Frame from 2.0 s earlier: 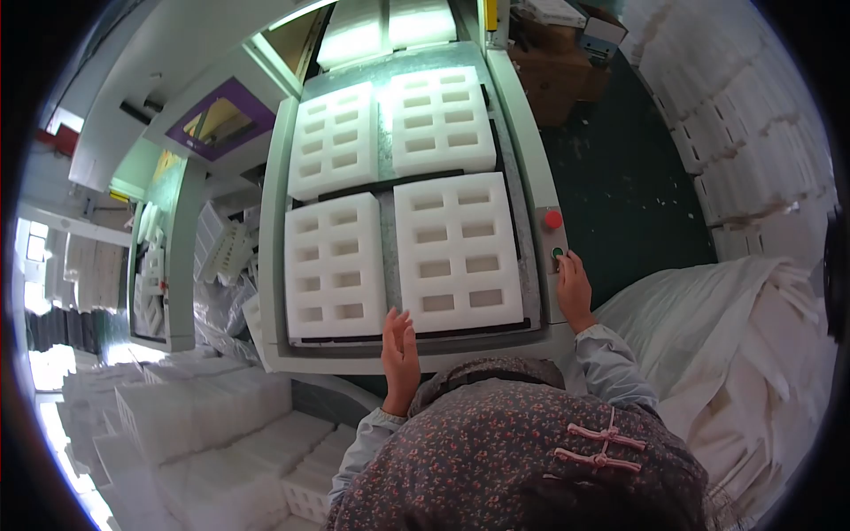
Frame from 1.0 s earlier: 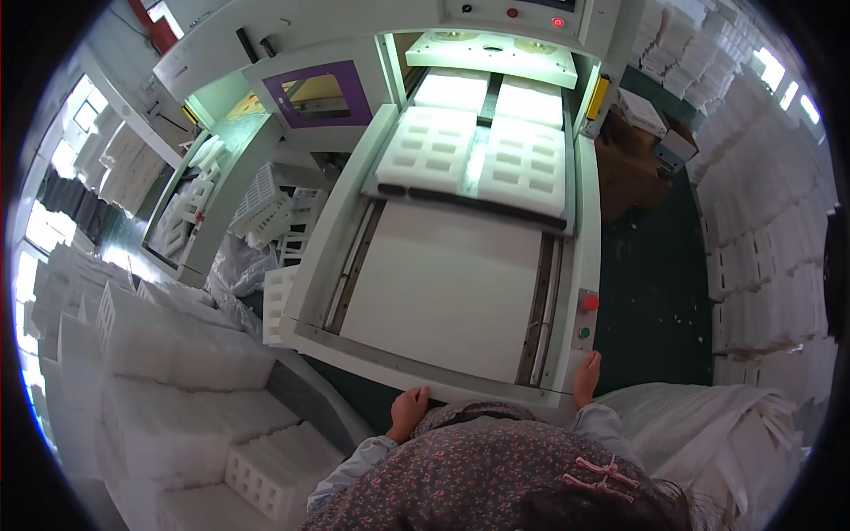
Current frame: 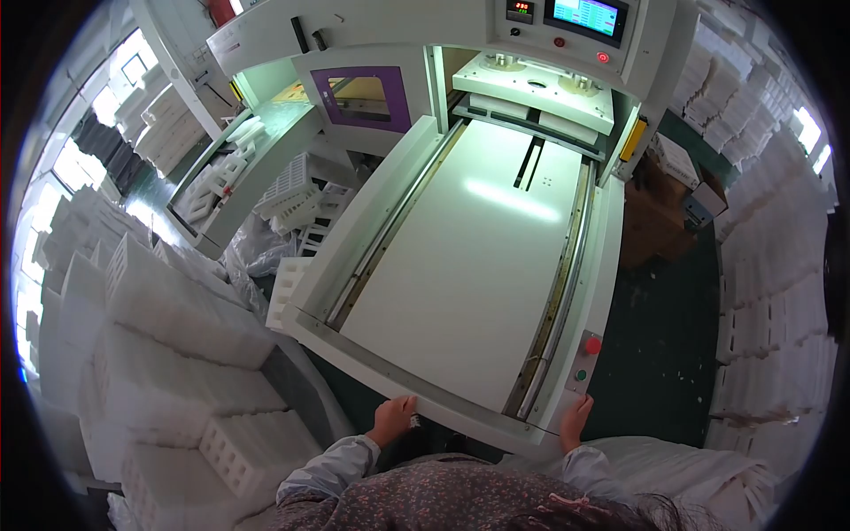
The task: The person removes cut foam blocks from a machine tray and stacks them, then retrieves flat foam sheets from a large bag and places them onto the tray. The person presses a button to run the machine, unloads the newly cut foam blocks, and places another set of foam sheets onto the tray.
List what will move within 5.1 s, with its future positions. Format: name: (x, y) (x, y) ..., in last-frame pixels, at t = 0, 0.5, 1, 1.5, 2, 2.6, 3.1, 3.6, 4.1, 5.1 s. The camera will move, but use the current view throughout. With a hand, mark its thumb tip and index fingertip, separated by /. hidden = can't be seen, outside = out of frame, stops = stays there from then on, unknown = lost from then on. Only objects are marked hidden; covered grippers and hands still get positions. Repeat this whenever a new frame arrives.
left hand: (414, 400)/(407, 410) (416, 394)/(414, 407) (367, 433)/(371, 438) (303, 495)/(309, 496) (314, 517)/(322, 524) (330, 508)/(333, 507) (327, 516)/(329, 513) outside outside outside
right hand: (583, 398)/(581, 395) (586, 389)/(586, 386) (489, 393)/(499, 376) (319, 478)/(313, 463) (320, 520)/(332, 522) (350, 520)/(356, 519) (358, 530)/(359, 529) outside outside outside

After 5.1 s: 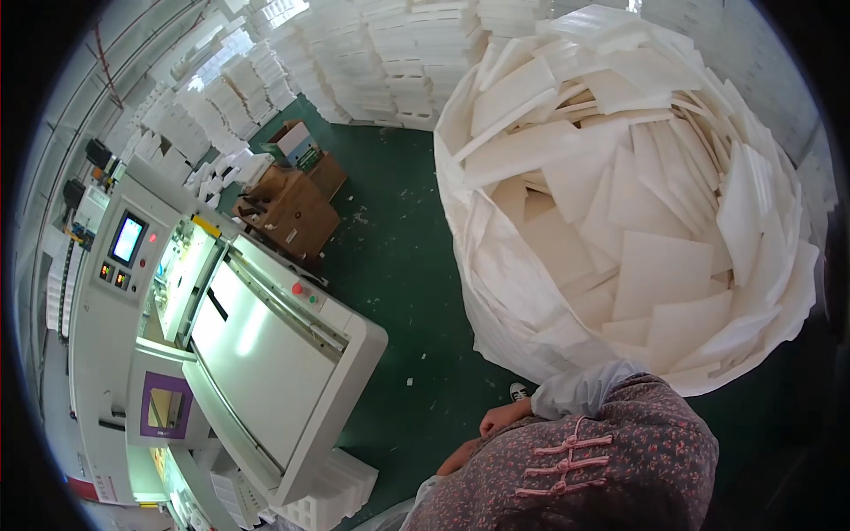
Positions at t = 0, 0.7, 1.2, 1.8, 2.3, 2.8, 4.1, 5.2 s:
bunch of flat white foam sheets: (655, 186) (655, 186) (655, 186) (655, 186) (655, 186) (659, 187) (607, 205) (596, 222)
left hand: (486, 445)/(490, 447) (491, 422)/(495, 428) (462, 408)/(467, 413) (431, 398)/(437, 398) (435, 401)/(436, 399) (458, 346)/(457, 342) (509, 267)/(515, 254) (500, 399)/(497, 401)
right hand: (484, 440)/(488, 441) (497, 423)/(502, 425) (480, 420)/(477, 421) (458, 406)/(464, 410) (499, 334)/(501, 332) (678, 189)/(690, 155) (605, 288)/(624, 245) (515, 381)/(517, 388)

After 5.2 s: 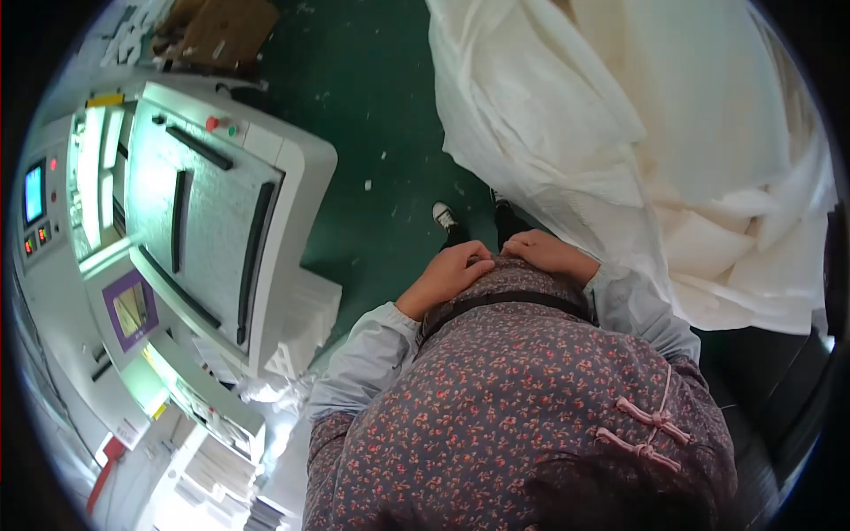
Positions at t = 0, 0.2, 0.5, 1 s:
left hand: (490, 269)/(484, 266) (477, 264)/(474, 265) (455, 301)/(454, 298) (432, 264)/(428, 267)
right hand: (510, 245)/(509, 248) (500, 255)/(507, 262) (496, 269)/(500, 277) (558, 254)/(562, 261)

